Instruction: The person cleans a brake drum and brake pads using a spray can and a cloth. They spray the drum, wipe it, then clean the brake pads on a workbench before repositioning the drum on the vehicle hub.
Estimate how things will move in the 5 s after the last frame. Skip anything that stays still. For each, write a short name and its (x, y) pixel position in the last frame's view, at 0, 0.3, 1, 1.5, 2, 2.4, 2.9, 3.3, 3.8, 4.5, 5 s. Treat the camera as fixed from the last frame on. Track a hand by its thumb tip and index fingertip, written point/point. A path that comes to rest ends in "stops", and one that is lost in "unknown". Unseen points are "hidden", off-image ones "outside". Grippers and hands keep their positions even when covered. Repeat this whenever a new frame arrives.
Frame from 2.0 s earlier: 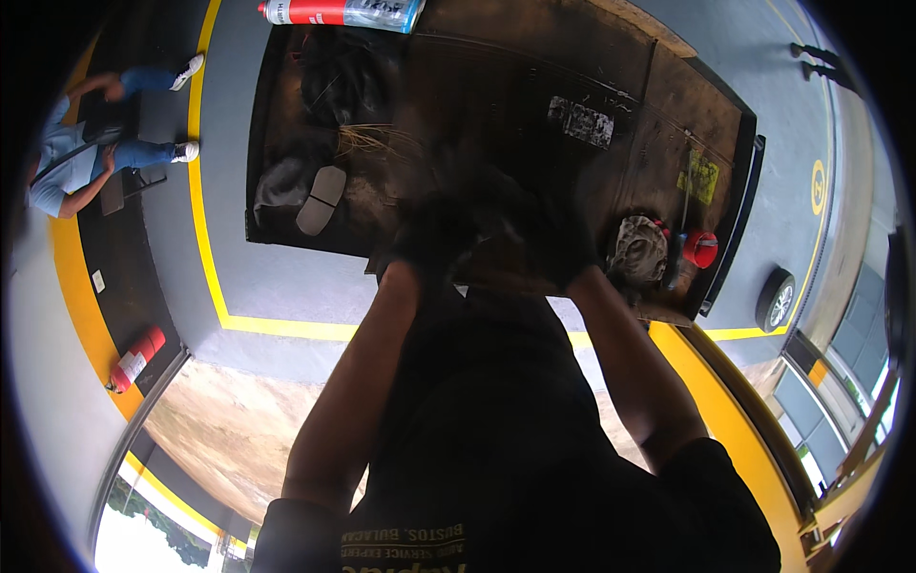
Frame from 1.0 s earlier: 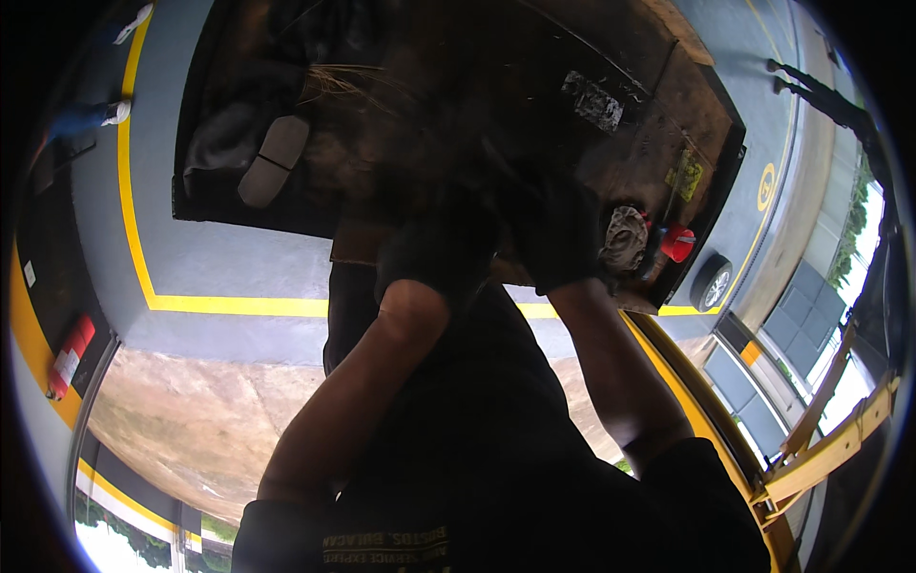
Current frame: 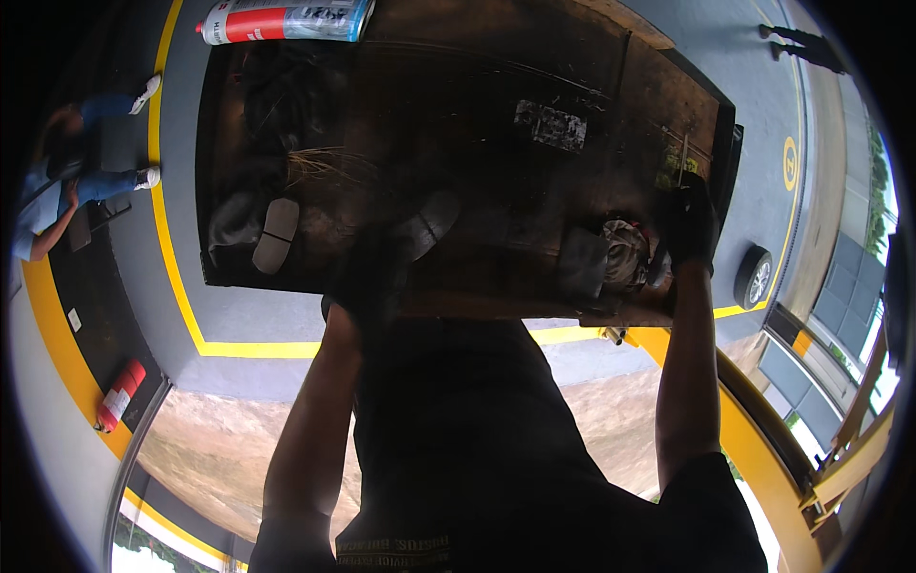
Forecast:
grey brake pad: (426, 226) (434, 225) (438, 221) (436, 218) (435, 218) (434, 211) (432, 214) (432, 206) (429, 206) (421, 208) (412, 211)
blue-handled screwdriver: (683, 169) (473, 247) (475, 270) (470, 252) (465, 255) (458, 244) (460, 252) (453, 235) (456, 242) (453, 235) (449, 230)
left hand: (405, 267)/(413, 234) (413, 271)/(412, 242) (418, 266)/(414, 240) (418, 270)/(414, 244) (422, 273)/(414, 240) (419, 265)/(413, 237) (421, 268)/(412, 238) (417, 264)/(416, 240) (412, 255)/(408, 228) (404, 250)/(390, 230) (397, 255)/(398, 227)
right hand: (676, 190)/(678, 177) (531, 278)/(489, 231) (511, 287)/(465, 246) (471, 276)/(455, 224) (494, 281)/(456, 233) (442, 306)/(448, 219) (496, 282)/(455, 232) (489, 263)/(445, 212) (486, 278)/(457, 231) (459, 299)/(462, 248) (462, 278)/(450, 233)

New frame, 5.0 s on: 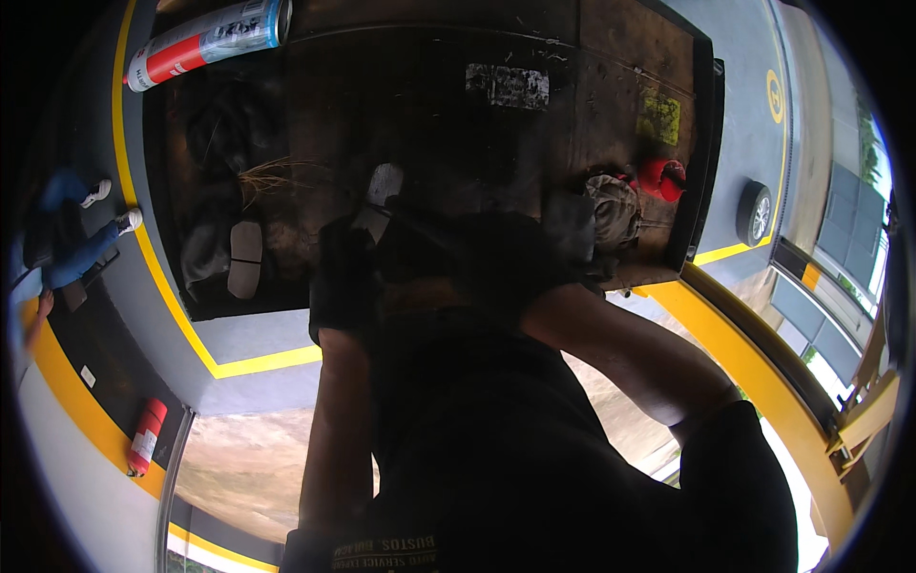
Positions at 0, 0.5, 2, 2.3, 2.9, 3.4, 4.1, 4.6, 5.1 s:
grey brake pad: (378, 203) (361, 210) (396, 202) (397, 199) (399, 192) (401, 186) (387, 203) (368, 188) (368, 186)
dark sandpaper sheet: (568, 228) hidden (424, 214) (417, 211) (405, 191) (413, 210) (446, 218) (404, 192) (401, 190)
blue-handled screwdriver: (411, 221) (541, 191) (634, 161) stops
left hand: (370, 252)/(366, 224) (347, 243)/(339, 228) (390, 272)/(388, 244) (390, 264)/(382, 238) (400, 271)/(398, 240) (396, 265)/(392, 238) (386, 268)/(377, 235) (363, 287)/(358, 251) (376, 280)/(380, 242)
right hand: (438, 267)/(417, 221) (550, 228)/(539, 188) (389, 225)/(392, 190) (400, 232)/(389, 200) (391, 209)/(385, 182) (386, 223)/(379, 191) (433, 232)/(420, 209) (377, 206)/(380, 173) (377, 221)/(377, 199)

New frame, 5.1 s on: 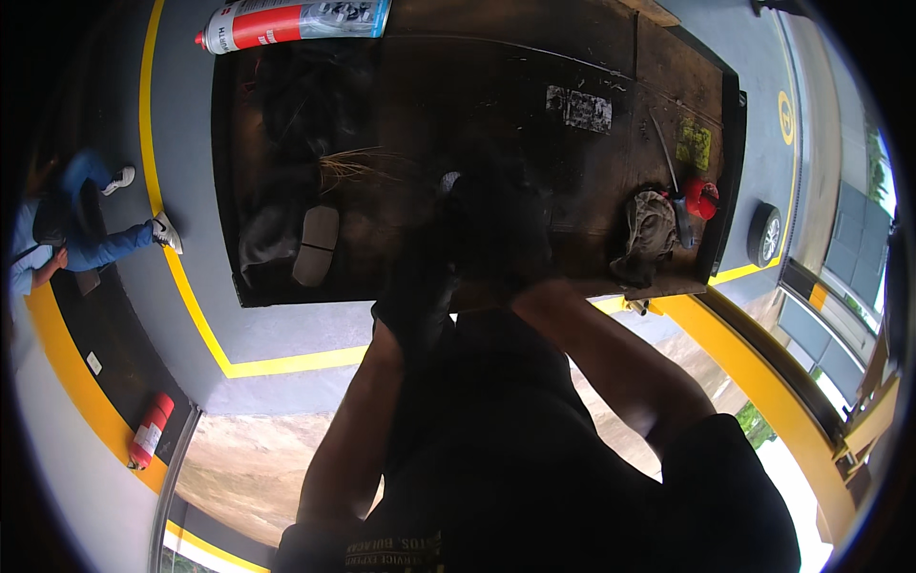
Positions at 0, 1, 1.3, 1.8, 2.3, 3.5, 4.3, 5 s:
grey brake pad: (449, 186) (465, 179) (455, 180) hidden hidden (453, 231) (457, 233) (451, 266)
dark sandpaper sheet: (478, 193) (475, 191) (474, 183) (492, 162) (487, 153) (484, 226) (488, 249) (475, 196)
left hand: (449, 277)/(459, 240) (471, 269)/(460, 232) (454, 262)/(453, 228) (441, 250)/(433, 227) (419, 249)/(424, 228) (456, 258)/(452, 227) (453, 270)/(454, 241) (455, 291)/(462, 279)
right hand: (454, 220)/(454, 200) (447, 183)/(446, 156) (450, 181)/(452, 157) (457, 166)/(469, 129) (445, 155)/(446, 130) (464, 203)/(468, 179) (465, 234)/(474, 226) (455, 212)/(457, 199)

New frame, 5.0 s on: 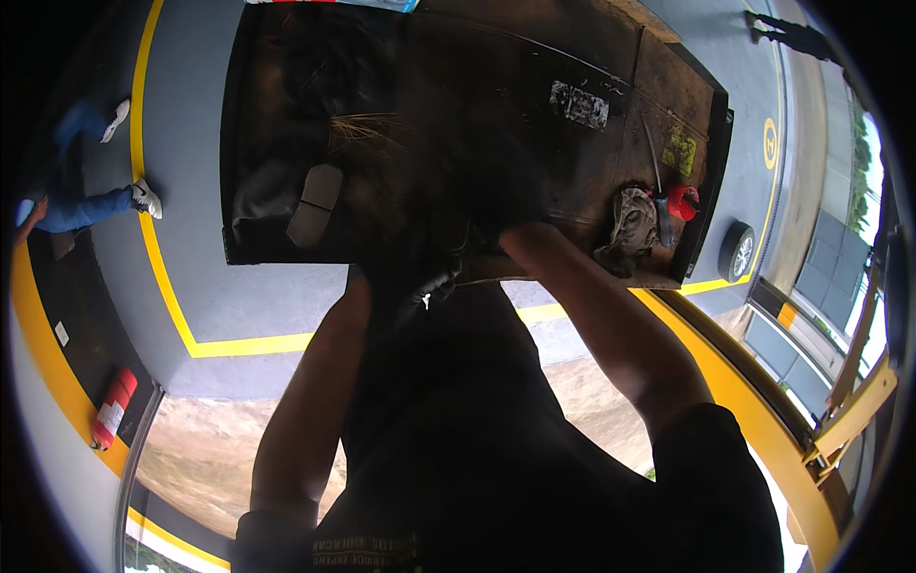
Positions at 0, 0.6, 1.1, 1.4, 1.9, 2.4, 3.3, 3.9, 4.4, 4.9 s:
grey brake pad: (447, 236) (450, 233) (441, 207) (431, 192) hidden hidden (422, 203) (385, 214) (386, 196) (382, 215)
dark sandpaper sheet: (475, 172) (479, 165) (539, 205) (472, 216) (464, 182) (478, 160) (644, 141) stops
red and silver spray can: (351, 3) (351, 3) (351, 3) (351, 3) (351, 3) (351, 3) (351, 3) outside (603, 264) (478, 297)
left hand: (449, 261)/(456, 250) (462, 258)/(463, 230) (432, 259)/(435, 235) (420, 247)/(425, 226) (397, 229)/(401, 238) (405, 260)/(407, 266) (399, 247)/(406, 259) (357, 246)/(356, 233) (354, 217)/(350, 216) (360, 241)/(367, 246)
right hand: (453, 186)/(456, 174) (445, 188)/(450, 176) (525, 196)/(528, 185) (459, 191)/(464, 170) (441, 178)/(436, 169) (433, 170)/(428, 150) (686, 121)/(716, 118) outside (579, 261)/(697, 184) (460, 320)/(466, 255)

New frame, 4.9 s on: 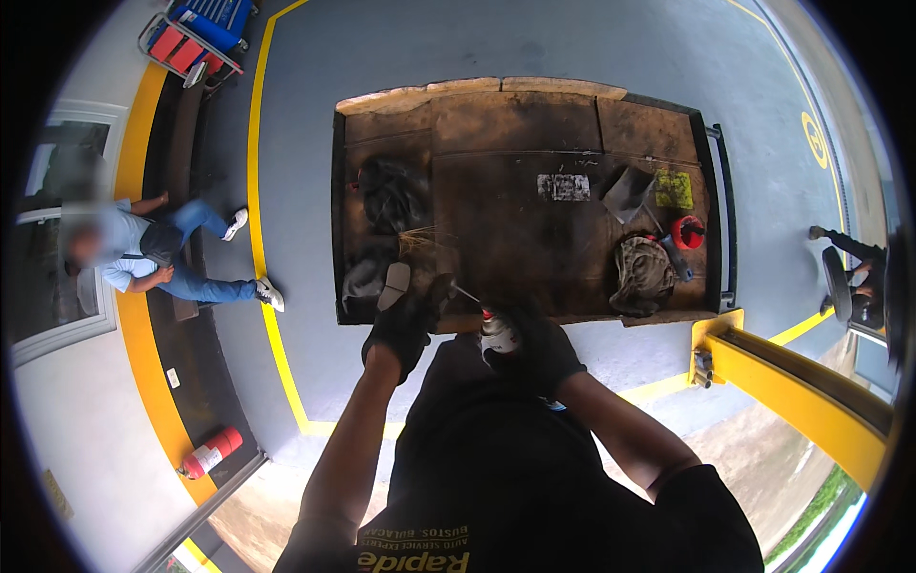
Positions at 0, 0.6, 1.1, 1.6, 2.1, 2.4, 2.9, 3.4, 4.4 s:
grey brake pad: (438, 294) (428, 301) (421, 307) (436, 304) (440, 301) (442, 299) (360, 229) (339, 239) (336, 240)
grey brake pad: (394, 285) (394, 285) (394, 285) (394, 285) (394, 285) (394, 285) (394, 285) (394, 285) (405, 270)
red and silver spray can: (512, 348) (519, 348) (526, 351) (522, 359) (533, 343) (537, 349) (563, 349) (536, 344) (471, 352)
left hand: (423, 311)/(431, 316) (414, 312)/(425, 318) (413, 311)/(420, 299) (415, 324)/(428, 307) (421, 321)/(436, 300) (411, 322)/(421, 306) (343, 237)/(351, 241) (319, 251)/(325, 255) (390, 306)/(393, 289)
right hand: (486, 357)/(485, 310) (493, 359)/(492, 311) (492, 355)/(496, 301) (481, 367)/(489, 313) (501, 342)/(513, 286) (506, 343)/(522, 288) (536, 346)/(556, 280) (507, 350)/(520, 280) (458, 360)/(457, 311)

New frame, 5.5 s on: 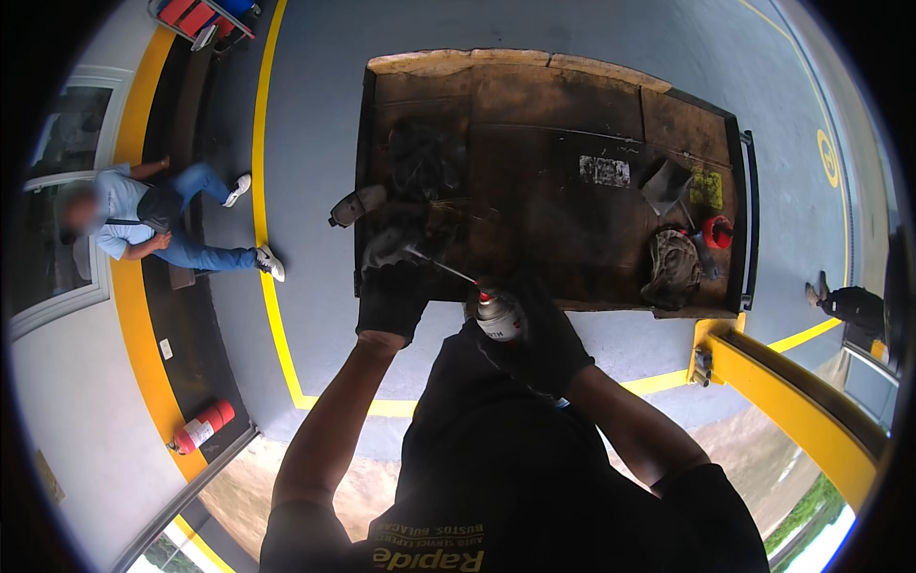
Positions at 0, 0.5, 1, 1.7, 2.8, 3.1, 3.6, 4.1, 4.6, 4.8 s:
grey brake pad: (408, 246) (434, 248) (431, 234) (438, 257) (400, 305) (400, 305) hidden hidden hidden hidden
red and silver spray can: (511, 332) (516, 330) (510, 323) (502, 321) (463, 106) (470, 109) (477, 124) stops
left hand: (416, 281)/(419, 269) (428, 273)/(437, 245) (416, 259)/(416, 236) (414, 287)/(415, 280) (357, 338)/(367, 339) (351, 287)/(375, 270) outside unknown
right hand: (496, 331)/(500, 277) (489, 323)/(494, 268) (484, 314)/(486, 256) (479, 320)/(481, 257) (444, 109)/(477, 57) (451, 123)/(489, 63) (787, 161)/(774, 139) (876, 246)/(871, 211) unknown

